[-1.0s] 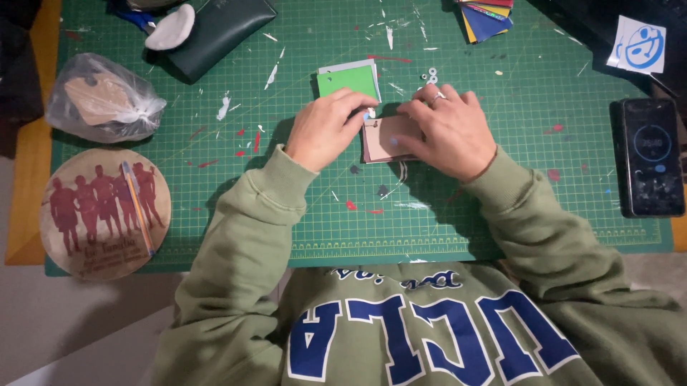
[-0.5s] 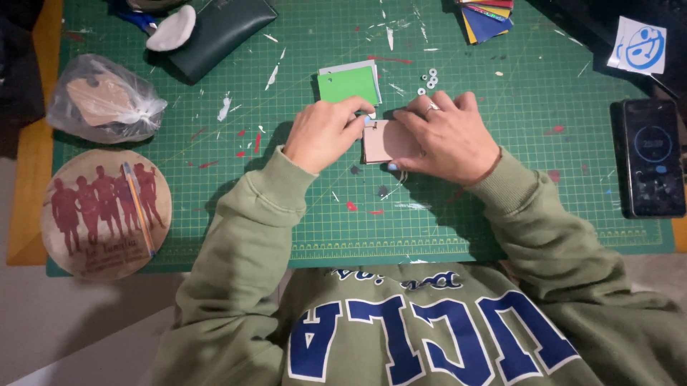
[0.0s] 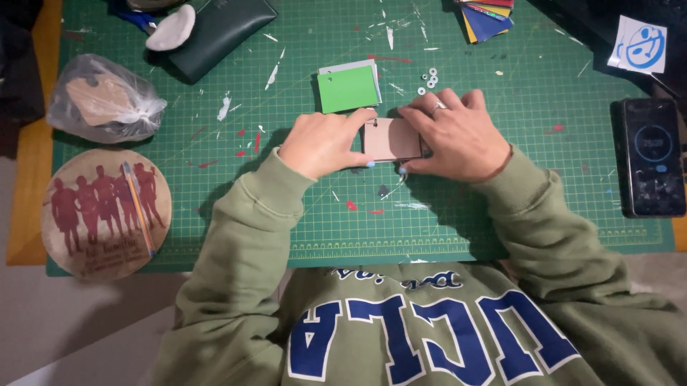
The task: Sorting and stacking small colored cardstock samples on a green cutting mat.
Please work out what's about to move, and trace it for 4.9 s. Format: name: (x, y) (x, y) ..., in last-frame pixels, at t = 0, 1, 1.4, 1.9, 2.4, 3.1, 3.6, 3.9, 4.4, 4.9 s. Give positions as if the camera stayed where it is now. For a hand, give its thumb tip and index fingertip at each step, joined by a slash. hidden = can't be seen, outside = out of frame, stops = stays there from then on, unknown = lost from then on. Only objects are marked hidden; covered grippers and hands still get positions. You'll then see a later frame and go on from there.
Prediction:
bright green card: (348, 89) (348, 89) (348, 89) (348, 89) (348, 89) (347, 88) (346, 81) (347, 77) (400, 110) (393, 134)
left hand: (374, 160)/(370, 117) (349, 140)/(351, 134) (354, 145)/(360, 145) (354, 147)/(359, 147) (349, 114)/(353, 109) (342, 105)/(347, 86) (338, 96)/(340, 92) (328, 90)/(334, 83) (391, 113)/(397, 111) (363, 101)/(367, 97)
right hand: (407, 171)/(403, 113) (444, 130)/(445, 123) (447, 137)/(432, 136) (444, 143)/(435, 143) (441, 136)/(439, 135) (429, 133)/(433, 131) (426, 132)/(432, 132) (426, 129)/(425, 124) (422, 109)/(408, 91) (413, 119)/(396, 105)

